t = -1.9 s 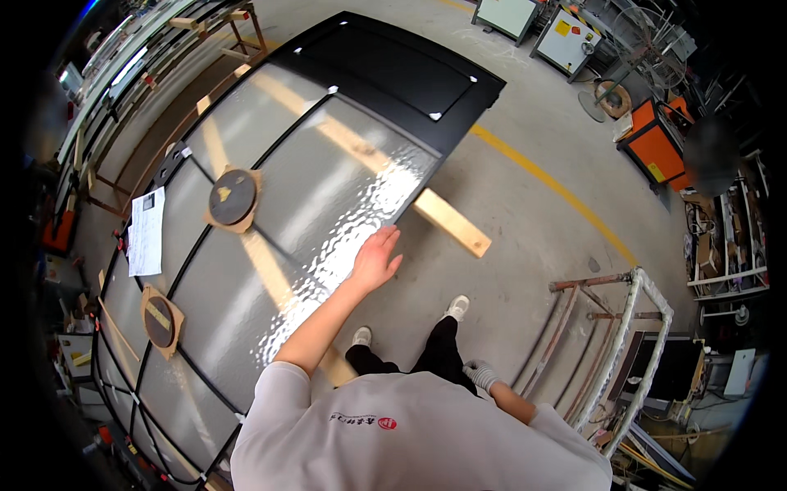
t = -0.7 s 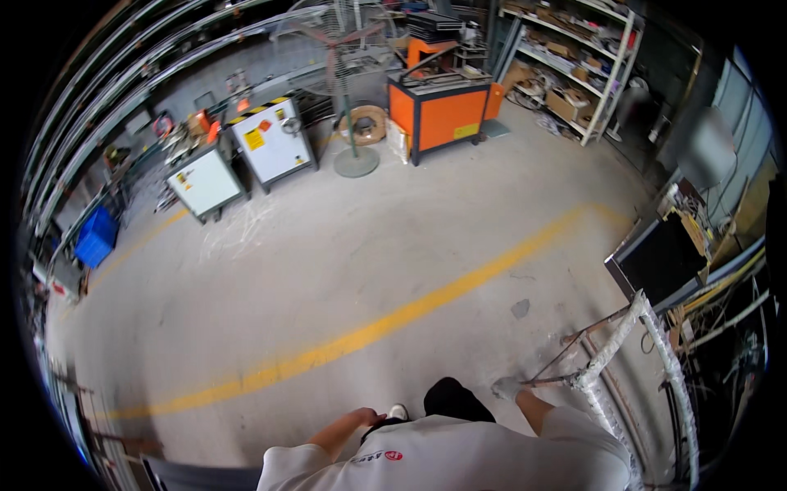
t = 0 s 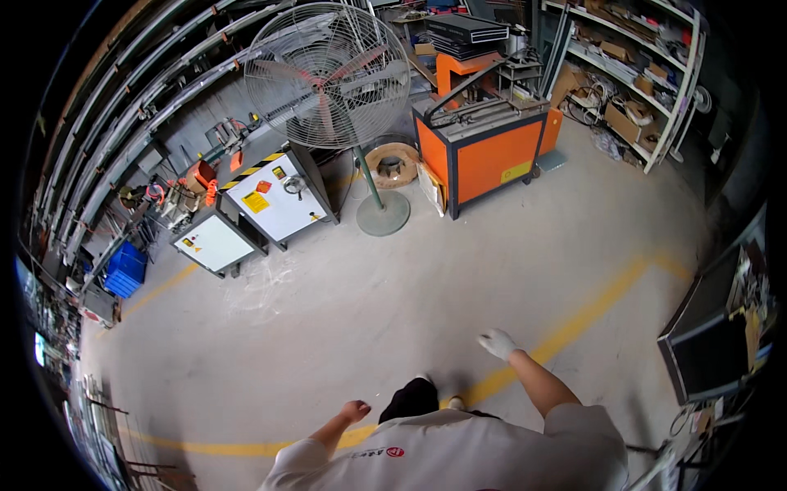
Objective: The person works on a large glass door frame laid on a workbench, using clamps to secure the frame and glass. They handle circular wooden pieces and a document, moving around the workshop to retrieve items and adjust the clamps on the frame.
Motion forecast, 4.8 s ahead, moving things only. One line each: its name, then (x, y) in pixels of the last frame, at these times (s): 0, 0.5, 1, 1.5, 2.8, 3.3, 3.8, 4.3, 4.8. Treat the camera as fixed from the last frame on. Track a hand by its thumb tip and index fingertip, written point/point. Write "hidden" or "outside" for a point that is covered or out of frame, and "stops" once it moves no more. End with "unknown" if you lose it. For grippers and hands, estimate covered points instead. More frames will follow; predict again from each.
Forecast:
left hand: (370, 411)/(366, 411) (393, 278)/(387, 281) (400, 216)/(395, 222) (438, 207)/(437, 217) (480, 348)/(482, 349) (515, 440)/(516, 436) (524, 490)/(524, 485) outside unknown
right hand: (479, 341)/(482, 340) (478, 154)/(484, 158) (387, 69)/(388, 70) (341, 78)/(340, 81) (414, 269)/(410, 270) (386, 391)/(382, 386) outside outside unknown

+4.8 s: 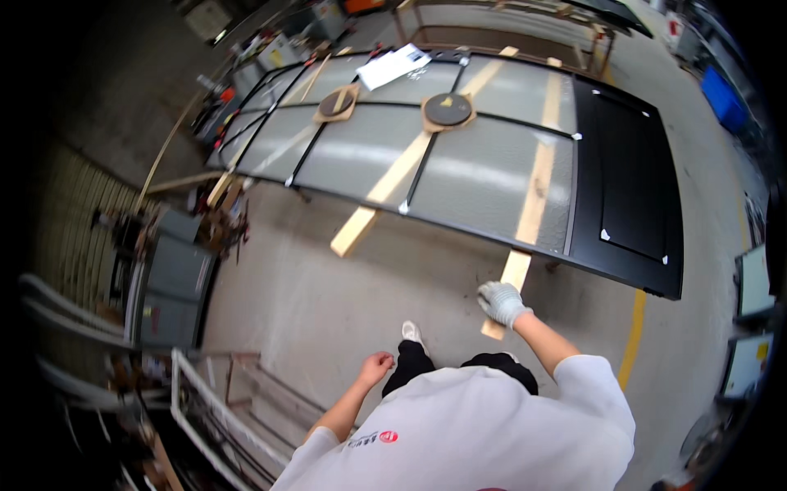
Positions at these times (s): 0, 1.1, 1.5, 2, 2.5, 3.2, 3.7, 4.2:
dark round weight with yellow patch on cardboard: (448, 109) (454, 112) (439, 106) (318, 168) (219, 249) (177, 241) (157, 245) (140, 231)
left hand: (391, 360)/(392, 361) (431, 130)/(431, 139) (440, 123)/(444, 135) (323, 172)/(334, 173) (230, 257)/(242, 256) (185, 254)/(190, 254) (166, 253)/(169, 255) (144, 237)/(144, 241)
right hand: (482, 305)/(483, 298) (472, 110)/(488, 116) (447, 94)/(459, 89) (334, 152)/(343, 147) (228, 234)/(232, 230) (186, 231)/(190, 231) (164, 237)/(168, 238) (149, 230)/(152, 232)

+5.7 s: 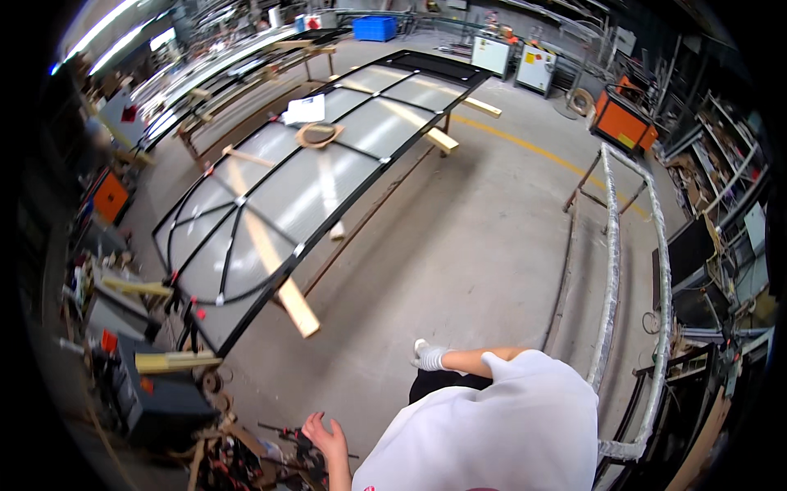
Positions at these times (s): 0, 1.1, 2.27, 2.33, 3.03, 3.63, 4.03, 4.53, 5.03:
brown round weight with tape stripe on cardboard: (317, 134) (317, 134) (319, 136) (320, 135) (332, 135) (354, 299) (349, 415) outside hidden
left hand: (334, 425)/(324, 418) (325, 181)/(320, 178) (319, 155)/(315, 164) (318, 155)/(315, 164) (312, 149)/(323, 154) (355, 320)/(353, 317) (371, 418)/(370, 418) outside unknown
right hand: (411, 362)/(420, 361) (401, 172)/(402, 179) (315, 134)/(319, 135) (313, 134)/(317, 135) (334, 128)/(330, 138) (328, 287)/(325, 303) (323, 407)/(325, 413) outside outside

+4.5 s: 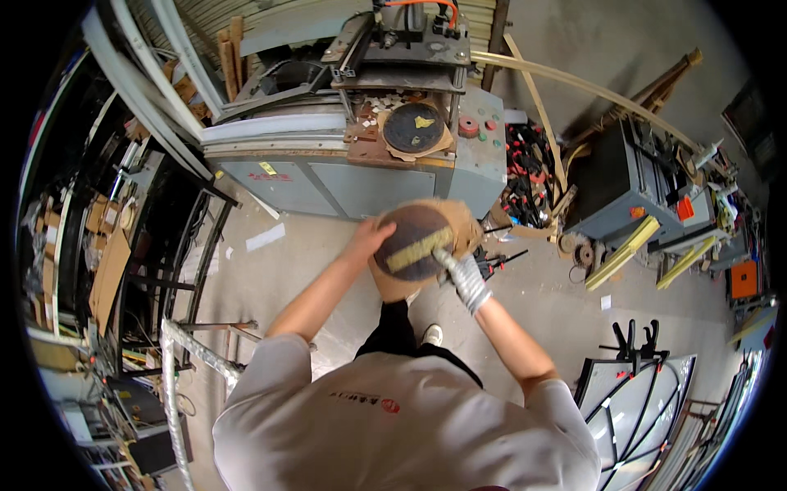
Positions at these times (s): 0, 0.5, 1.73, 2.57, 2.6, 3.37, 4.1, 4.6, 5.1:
brown round weight with tape stripe on cardboard: (413, 242) (405, 106) hidden hidden hidden hidden hidden hidden hidden
left hand: (393, 224)/(392, 226) (403, 134)/(396, 115) (629, 304)/(634, 302) (671, 318)/(671, 322) (672, 318)/(672, 321) (684, 325)/(682, 329) (708, 344)/(706, 346) (701, 404)/(699, 406) (676, 453)/(674, 454)
right hand: (437, 249)/(439, 251) (410, 141)/(412, 142) (594, 344)/(589, 345) (650, 324)/(645, 329) (654, 323)/(649, 329) (658, 329)/(650, 332) (681, 374)/(679, 391) (668, 424)/(667, 439) (662, 432)/(659, 443)

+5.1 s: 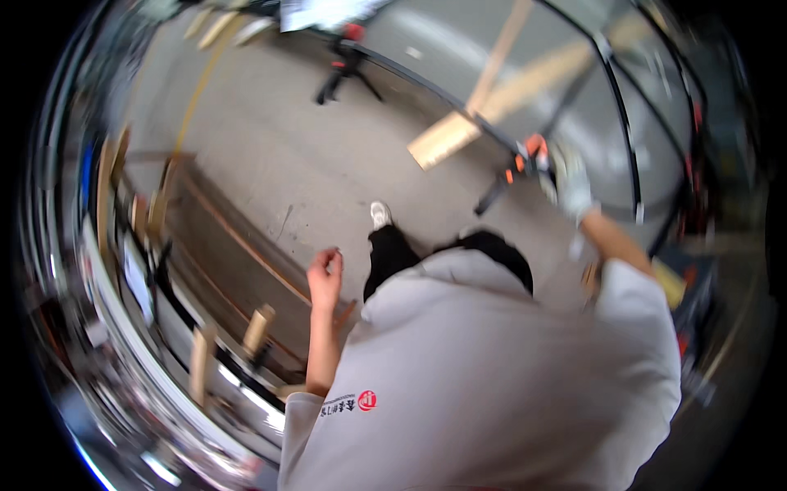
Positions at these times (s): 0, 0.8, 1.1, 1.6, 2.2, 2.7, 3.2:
left hand: (338, 256)/(336, 252) (304, 118)/(298, 103) (326, 102)/(322, 97) (352, 106)/(355, 106) stops
right hand: (547, 174)/(551, 146) (396, 103)/(396, 109) (349, 80)/(356, 91) (353, 75)/(355, 88) (356, 82)/(355, 95) (357, 78)/(357, 88) (357, 80)/(358, 85)

